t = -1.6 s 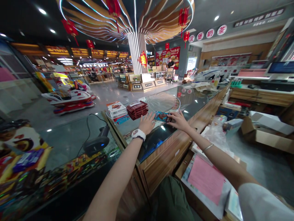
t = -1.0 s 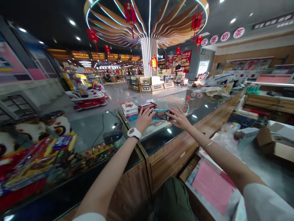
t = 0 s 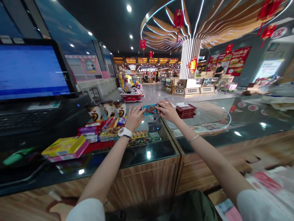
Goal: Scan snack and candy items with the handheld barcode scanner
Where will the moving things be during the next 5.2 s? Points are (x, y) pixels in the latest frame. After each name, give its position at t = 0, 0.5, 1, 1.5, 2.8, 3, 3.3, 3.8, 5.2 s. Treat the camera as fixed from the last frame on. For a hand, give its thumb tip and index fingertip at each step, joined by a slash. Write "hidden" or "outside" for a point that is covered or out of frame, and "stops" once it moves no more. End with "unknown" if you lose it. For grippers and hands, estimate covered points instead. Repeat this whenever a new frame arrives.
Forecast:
blue candy bar packs: (151, 110) (150, 112) (151, 113) (151, 115) (143, 113) (143, 112) (141, 112) (140, 112) (138, 113)
black handheld barcode scanner: (155, 127) (155, 127) (155, 127) (155, 127) (155, 128) (153, 127) (154, 115) (155, 111) (150, 115)
left hand: (143, 116)/(146, 109) (140, 117)/(145, 111) (143, 118)/(147, 112) (145, 118)/(147, 114) (137, 116)/(138, 113) (137, 115)/(137, 112) (136, 115)/(136, 112) (136, 115)/(136, 112) (133, 116)/(134, 115)
right hand: (160, 113)/(155, 108) (159, 116)/(155, 109) (157, 117)/(153, 112) (158, 116)/(154, 112) (162, 127)/(152, 125) (161, 128)/(152, 124) (155, 123)/(153, 115) (158, 115)/(161, 118) (152, 121)/(155, 123)

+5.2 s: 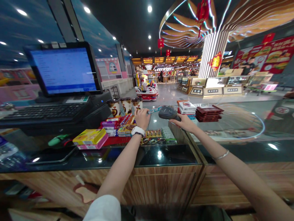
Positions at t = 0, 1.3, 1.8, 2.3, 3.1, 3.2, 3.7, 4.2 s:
blue candy bar packs: (154, 110) (159, 111) (162, 111) (167, 113) (154, 122) (149, 124) (129, 127) (130, 131)
black handheld barcode scanner: (169, 114) (172, 128) stops
left hand: (150, 113)/(150, 112) (152, 113)/(153, 111) (154, 114)/(156, 113) (159, 116)/(160, 114) (146, 128)/(147, 122) (140, 130)/(142, 123) (122, 132)/(126, 122) (123, 134)/(128, 127)
right hand: (169, 120)/(172, 122) (179, 127)/(168, 124) (180, 116)/(177, 114) (176, 118)/(174, 112) (164, 126)/(162, 119) (159, 128)/(156, 121) (139, 131)/(134, 123) (140, 131)/(138, 127)

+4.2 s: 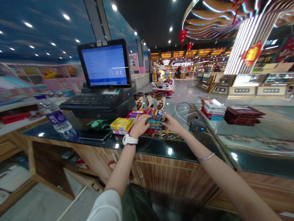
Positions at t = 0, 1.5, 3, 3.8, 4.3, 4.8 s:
dark red snack packets: (244, 112) (244, 112) (242, 106) (252, 109) (227, 102) (196, 102)
left hand: (147, 124)/(152, 118) (196, 127)/(202, 118) (231, 120)/(234, 108) (237, 118)/(244, 111) (213, 115)/(217, 109) (184, 109)/(186, 105)
right hand: (163, 123)/(161, 119) (205, 125)/(202, 115) (245, 121)/(246, 109) (261, 116)/(261, 113) (232, 110)/(239, 103) (196, 106)/(198, 100)

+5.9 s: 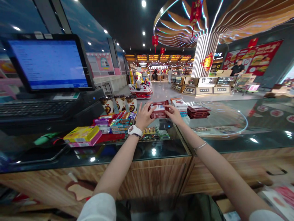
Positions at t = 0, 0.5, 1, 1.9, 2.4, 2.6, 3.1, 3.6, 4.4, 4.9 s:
black handheld barcode scanner: (165, 124) (165, 124) (166, 124) (173, 109) (179, 102) (171, 107) (168, 109) (168, 109) (168, 123) (168, 125)
dark red snack packets: (159, 110) (155, 109) (155, 110) (153, 108) stops
left hand: (154, 117)/(156, 107) (150, 117)/(152, 108) stops
right hand: (164, 112)/(162, 106) (175, 112)/(168, 106) (174, 125)/(163, 121) (170, 119)/(170, 110) (178, 108)/(179, 110) (172, 113)/(174, 115) (169, 116)/(171, 117) (169, 116)/(170, 116) (172, 123)/(164, 120) (174, 125)/(165, 122)

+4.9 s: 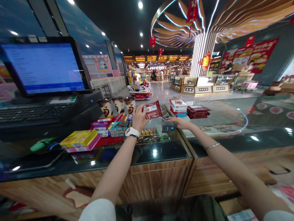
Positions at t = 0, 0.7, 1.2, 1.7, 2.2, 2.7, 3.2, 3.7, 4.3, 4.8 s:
dark red snack packets: (152, 110) (152, 116) (135, 140) (121, 152) (111, 153) (108, 149) (111, 149) (107, 144) stops
left hand: (149, 118)/(149, 110) (150, 124)/(149, 115) (133, 153)/(131, 139) (115, 161)/(119, 149) (105, 165)/(109, 156) (102, 160)/(106, 155) (106, 162)/(110, 150) (107, 163)/(111, 148) (133, 147)/(135, 135) (176, 133)/(177, 124)
right hand: (174, 126)/(165, 123) (161, 124)/(153, 110) (144, 148)/(138, 139) (126, 160)/(122, 154) (117, 162)/(113, 156) (114, 155)/(109, 153) (111, 163)/(111, 150) (111, 165)/(113, 149) (137, 146)/(132, 134) (181, 128)/(180, 115)

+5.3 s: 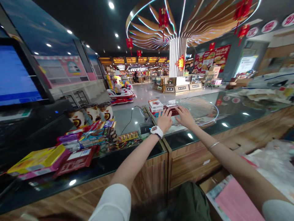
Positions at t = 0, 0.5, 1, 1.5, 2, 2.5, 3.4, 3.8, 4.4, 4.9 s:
dark red snack packets: (173, 109) (173, 107) (172, 107) (172, 106) (161, 103) (139, 109) (138, 115) (138, 116) (136, 116) (133, 115)
left hand: (171, 120)/(172, 112) (172, 112)/(169, 105) (172, 114)/(170, 108) (171, 112)/(171, 111) (163, 108)/(162, 104) (137, 118)/(134, 106) (134, 125)/(134, 111) (135, 126)/(135, 112) (133, 124)/(135, 112) (129, 123)/(131, 114)
right hand: (177, 117)/(175, 108) (178, 109)/(176, 101) (177, 112)/(175, 108) (174, 111)/(178, 111) (166, 109)/(168, 106) (143, 115)/(142, 103) (141, 113)/(144, 111) (141, 113)/(145, 111) (140, 113)/(143, 111) (156, 124)/(144, 122)

